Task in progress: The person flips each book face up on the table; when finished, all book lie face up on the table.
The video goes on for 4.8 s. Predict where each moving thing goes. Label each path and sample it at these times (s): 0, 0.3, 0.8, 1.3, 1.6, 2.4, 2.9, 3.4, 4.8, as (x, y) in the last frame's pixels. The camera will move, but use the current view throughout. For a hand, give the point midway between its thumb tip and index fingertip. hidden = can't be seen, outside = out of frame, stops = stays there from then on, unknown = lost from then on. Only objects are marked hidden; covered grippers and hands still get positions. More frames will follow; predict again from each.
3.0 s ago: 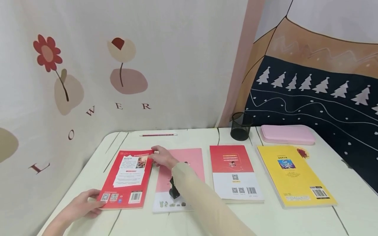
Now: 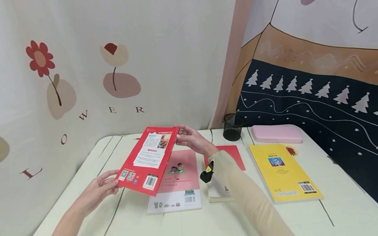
red illustrated storybook: (149, 159) (150, 158) (152, 159) (153, 159) (155, 155) (153, 154) (153, 152) (152, 149) (148, 162)
left hand: (114, 177) (115, 178) (118, 180) (122, 182) (123, 180) (127, 181) (124, 177) (120, 174) (108, 165)
right hand: (170, 132) (170, 131) (171, 130) (173, 130) (174, 129) (176, 126) (177, 127) (176, 132) (175, 148)

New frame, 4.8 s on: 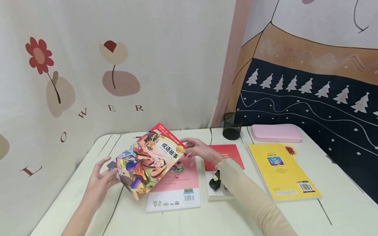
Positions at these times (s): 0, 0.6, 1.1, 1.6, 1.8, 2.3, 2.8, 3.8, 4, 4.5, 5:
red illustrated storybook: (148, 161) (151, 167) (147, 170) (139, 172) (134, 174) (125, 179) stops
left hand: (107, 164) (115, 174) (112, 182) (104, 189) (98, 193) (90, 200) unknown
right hand: (175, 146) (175, 145) (171, 144) (161, 146) (155, 149) (144, 156) (141, 155) (149, 152) (156, 149) (172, 148) (180, 150)

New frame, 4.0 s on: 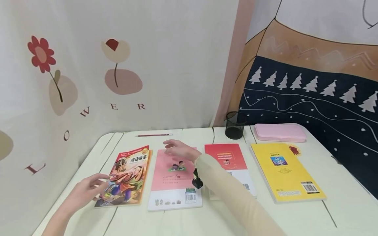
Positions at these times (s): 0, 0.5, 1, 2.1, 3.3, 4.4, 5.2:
pink and white book: (175, 178) (175, 178) (175, 178) (175, 178) (176, 174) (177, 169) (177, 166)
left hand: (105, 181) (131, 181) (146, 189) (149, 195) (145, 191) (145, 188) (144, 186)
right hand: (158, 148) (174, 147) (182, 149) (186, 147) (190, 144) (195, 142) (197, 139)

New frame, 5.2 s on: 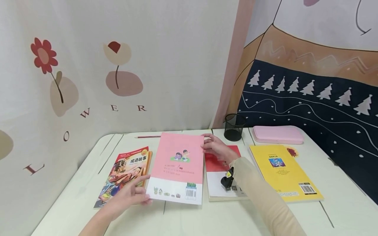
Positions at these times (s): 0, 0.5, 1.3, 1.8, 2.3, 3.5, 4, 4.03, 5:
pink and white book: (177, 167) (178, 164) (182, 163) (183, 163) (180, 165) (176, 152) (175, 150) (175, 151) (169, 162)
left hand: (144, 186) (141, 185) (146, 186) (149, 188) (151, 194) (150, 189) (151, 187) (151, 187) (165, 201)
right hand: (197, 140) (197, 133) (201, 128) (200, 124) (199, 123) (201, 120) (199, 119) (199, 119) (173, 123)

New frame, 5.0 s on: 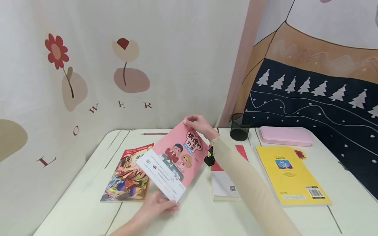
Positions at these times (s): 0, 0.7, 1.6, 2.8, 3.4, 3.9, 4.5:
pink and white book: (174, 160) (174, 168) (175, 174) (179, 175) stops
left hand: (170, 198) (179, 205) (184, 209) (168, 185) (151, 182) (150, 188) (150, 196)
right hand: (179, 121) (172, 136) (166, 144) (188, 144) (195, 149) (192, 151) (195, 148)

